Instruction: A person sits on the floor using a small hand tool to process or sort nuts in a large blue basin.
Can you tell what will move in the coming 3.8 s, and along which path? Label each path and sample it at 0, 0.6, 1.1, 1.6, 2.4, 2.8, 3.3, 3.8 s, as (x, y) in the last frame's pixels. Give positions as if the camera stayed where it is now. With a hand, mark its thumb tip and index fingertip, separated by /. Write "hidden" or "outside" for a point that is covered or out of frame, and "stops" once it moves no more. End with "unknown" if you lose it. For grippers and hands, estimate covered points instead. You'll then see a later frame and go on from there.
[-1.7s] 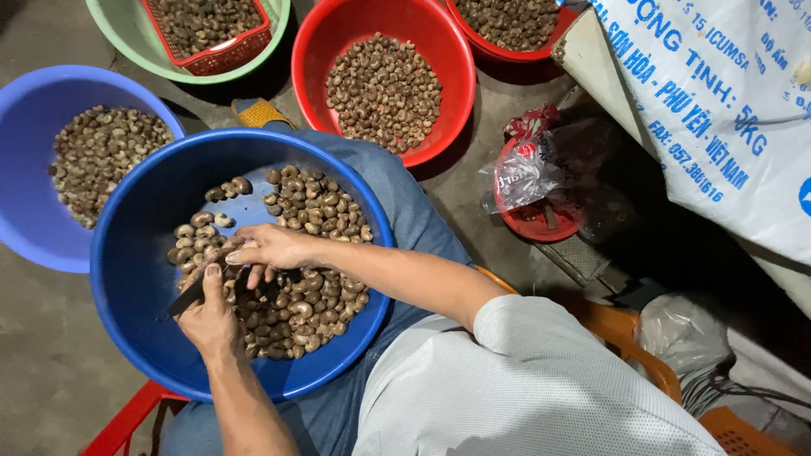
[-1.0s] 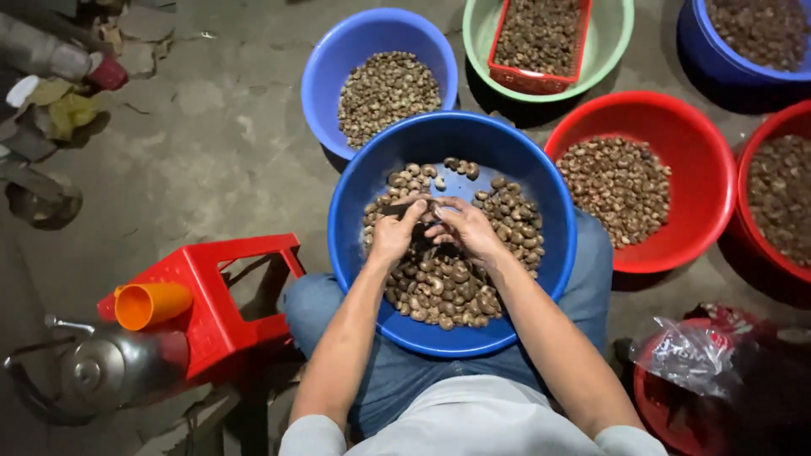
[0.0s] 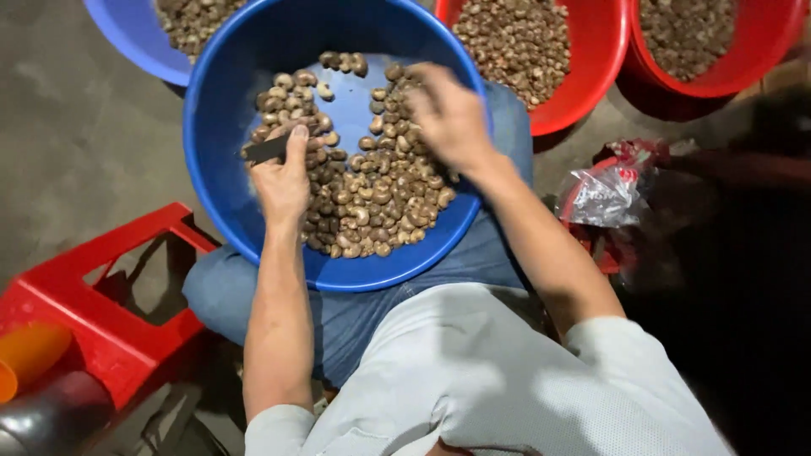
small dark knife: (269, 149) (407, 189) (419, 216) (422, 193) (288, 177) (286, 177) stops
left hand: (302, 131)/(304, 122) (432, 178)/(435, 171) (458, 204)/(455, 204) (468, 193)/(463, 199) (320, 159)/(319, 168) (315, 157)/(315, 159) (307, 154)/(304, 157) (311, 152)/(313, 163)
right hand: (420, 94)/(414, 67) (340, 132)/(331, 111) (340, 123)/(342, 118) (338, 125)/(338, 116) (351, 143)/(358, 142) (347, 150)/(352, 140) (332, 141)/(325, 133) (340, 156)/(337, 144)

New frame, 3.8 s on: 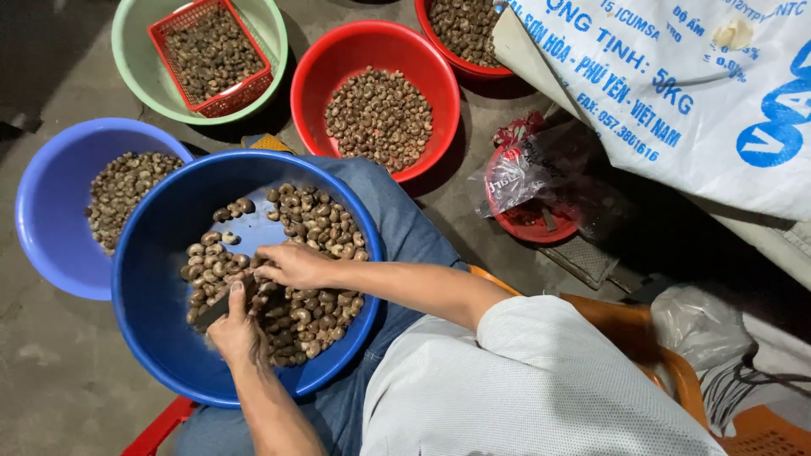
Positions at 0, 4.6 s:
right hand: (259, 268)/(257, 260) (222, 32)/(267, 56)

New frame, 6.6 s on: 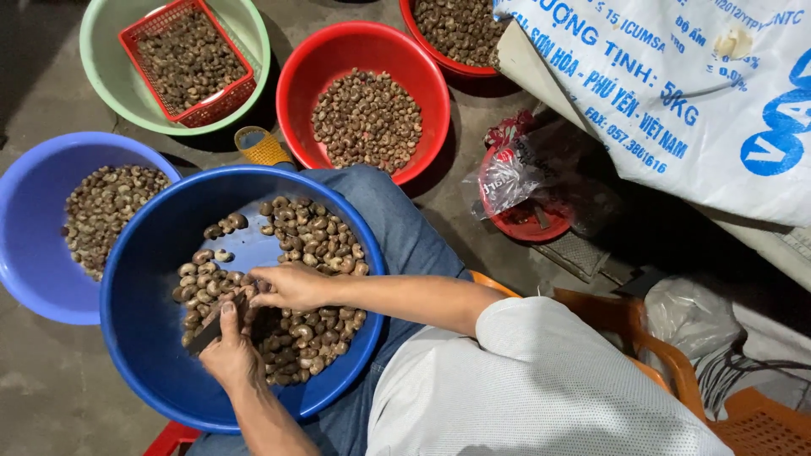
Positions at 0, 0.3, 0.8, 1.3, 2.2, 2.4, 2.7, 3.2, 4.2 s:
small dark knife: (208, 333) (211, 333) (213, 332) (213, 332) (214, 333) (218, 329) (217, 330) (214, 333) (188, 345)
left hand: (229, 308)/(228, 300) (233, 308)/(231, 299) (236, 306)/(235, 297) (234, 305)/(235, 296) (237, 307)/(235, 300) (240, 305)/(237, 297) (233, 300)/(237, 303) (230, 303)/(230, 300) (205, 318)/(208, 307)
right hand: (256, 302)/(253, 283) (255, 300)/(257, 284) (257, 287)/(260, 295) (256, 291)/(254, 264) (259, 298)/(255, 273) (262, 295)/(256, 274) (259, 296)/(257, 283) (259, 293)/(256, 286) (246, 272)/(226, 267)

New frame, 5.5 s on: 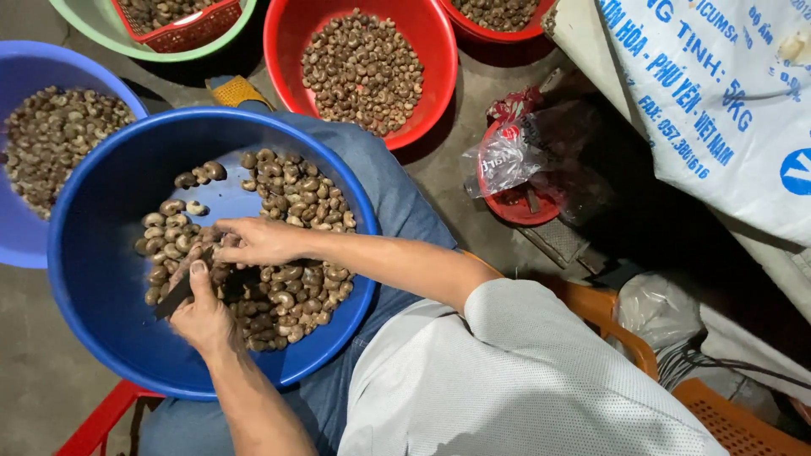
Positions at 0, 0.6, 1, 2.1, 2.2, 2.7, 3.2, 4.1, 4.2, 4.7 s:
small dark knife: (179, 293) (179, 297) (180, 297) (182, 296) (182, 296) (181, 296) (179, 298) (161, 300) (158, 307) (167, 300)
left hand: (189, 247)/(212, 261) (191, 253)/(209, 264) (191, 253)/(208, 258) (200, 255)/(203, 257) (199, 256)/(201, 261) (195, 259)/(193, 259) (190, 260)/(195, 260) (178, 270)/(179, 259) (174, 277)/(175, 265) (174, 266)/(179, 262)
right hand: (222, 252)/(216, 223) (219, 249)/(220, 231) (222, 243)/(206, 240) (231, 258)/(208, 233) (233, 256)/(205, 232) (230, 259)/(213, 238) (222, 251)/(224, 227) (249, 182)/(238, 158) (276, 128)/(266, 110) (253, 304)/(245, 298)

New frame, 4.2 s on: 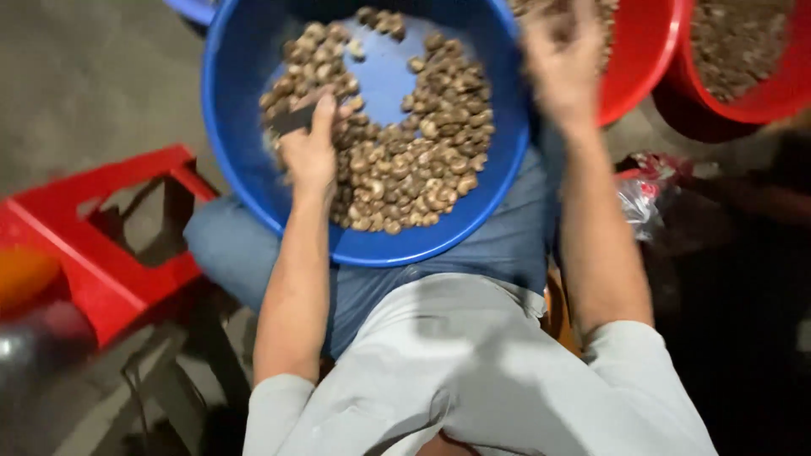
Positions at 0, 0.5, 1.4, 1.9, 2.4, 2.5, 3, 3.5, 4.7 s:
small dark knife: (295, 119) (306, 118) (316, 120) (335, 127) (329, 127) (333, 123) (326, 134) (335, 133) (328, 131)
left hand: (327, 102)/(329, 92) (335, 92)/(334, 91) (342, 101)/(343, 101) (362, 119)/(366, 112) (367, 114)/(367, 107) (371, 110)/(371, 105) (366, 111)/(357, 110) (378, 112)/(367, 117) (364, 110)/(361, 107)
right hand: (527, 27)/(535, 3) (366, 175)/(365, 165) (388, 138)/(384, 133) (390, 99)/(389, 87) (379, 112)/(377, 91) (384, 112)/(381, 91) (377, 129)/(382, 107) (380, 134)/(383, 96) (384, 129)/(385, 116)

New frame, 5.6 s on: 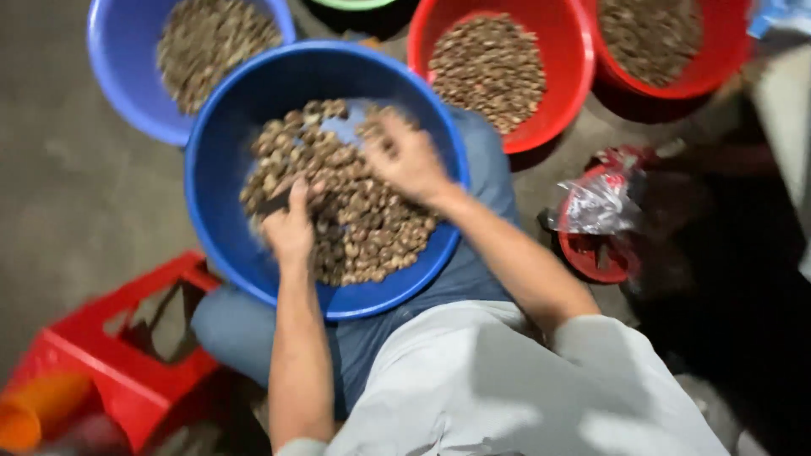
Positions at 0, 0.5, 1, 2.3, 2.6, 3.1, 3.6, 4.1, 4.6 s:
small dark knife: (278, 201) (261, 192) (274, 194) (281, 204) (278, 204) (282, 204) (280, 208) stops
left hand: (303, 178)/(305, 175) (279, 174)/(283, 163) (292, 165)/(306, 169) (309, 179)/(309, 177) (307, 180)/(309, 181) (314, 173)/(315, 181) (315, 180)/(308, 180) (300, 180)/(303, 186) (302, 182)/(304, 193)
right hand: (368, 143)/(368, 120) (352, 132)/(340, 117) (329, 174)/(330, 166) (323, 178)/(322, 160) (324, 183)/(324, 162) (328, 187)/(321, 165) (325, 198)/(323, 165) (322, 197)/(315, 152) (322, 196)/(318, 156)

